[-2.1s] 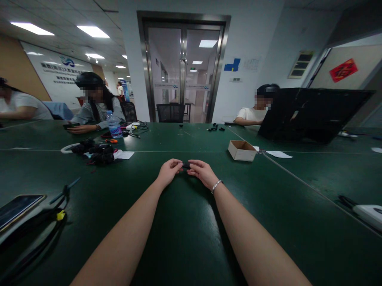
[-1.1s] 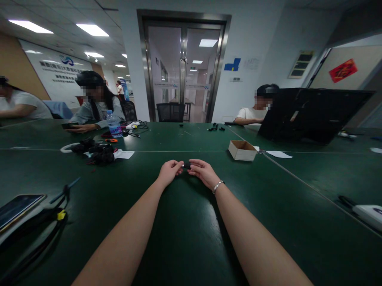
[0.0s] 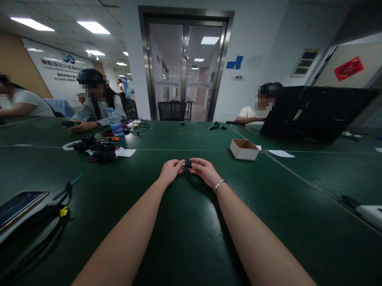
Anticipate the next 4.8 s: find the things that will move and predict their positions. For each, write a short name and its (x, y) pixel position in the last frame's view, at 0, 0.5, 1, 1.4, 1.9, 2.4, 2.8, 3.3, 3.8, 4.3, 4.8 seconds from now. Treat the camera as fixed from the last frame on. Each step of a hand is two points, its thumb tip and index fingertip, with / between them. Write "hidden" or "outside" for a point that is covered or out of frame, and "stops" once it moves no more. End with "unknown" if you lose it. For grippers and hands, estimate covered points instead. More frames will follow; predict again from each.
left hand: (184, 160)/(183, 168) (184, 162)/(184, 158) (183, 162)/(185, 160) (182, 161)/(185, 160) (182, 161)/(184, 159) (182, 162)/(185, 160) (183, 163)/(184, 160) (183, 163)/(185, 160) stops

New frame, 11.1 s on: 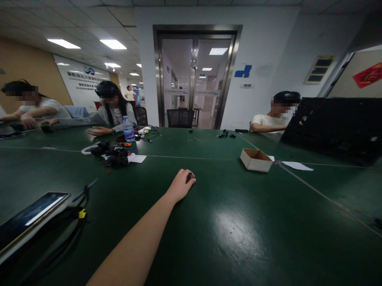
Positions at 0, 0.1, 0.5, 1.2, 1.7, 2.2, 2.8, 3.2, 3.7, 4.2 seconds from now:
small black connector with metal tip: (190, 176) (190, 176) (191, 176) (198, 169) stops
left hand: (195, 179)/(195, 178) (195, 179)/(195, 178) (195, 179)/(195, 177) (195, 165)/(195, 165) (194, 163)/(196, 165) (192, 166)/(191, 164) (196, 170)/(196, 170) (194, 167)/(192, 180) (194, 166)/(192, 178) (194, 169)/(193, 174)

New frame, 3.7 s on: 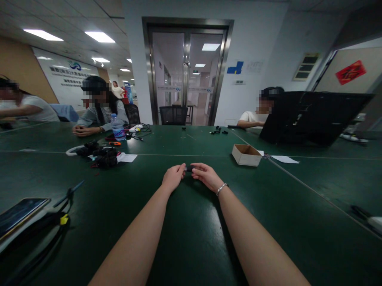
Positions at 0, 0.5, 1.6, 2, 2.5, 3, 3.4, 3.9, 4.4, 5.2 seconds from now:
left hand: (185, 163)/(184, 175) (185, 166)/(184, 172) (184, 162)/(182, 175) (184, 162)/(182, 176) (185, 163)/(184, 173) (188, 167)/(186, 163) stops
right hand: (192, 171)/(191, 165) (191, 169)/(191, 166) (192, 173)/(193, 166) (192, 173)/(193, 164) (192, 169)/(193, 164) (193, 163)/(194, 166) stops

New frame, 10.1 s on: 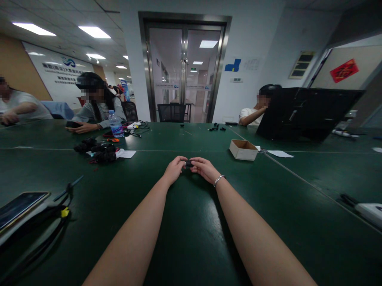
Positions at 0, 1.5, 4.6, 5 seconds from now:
left hand: (183, 162)/(187, 161) (187, 156)/(185, 158) (143, 178)/(144, 164) (188, 160)/(186, 160)
right hand: (190, 163)/(190, 160) (185, 168)/(185, 159) (185, 166)/(185, 165) (185, 166)/(184, 165)

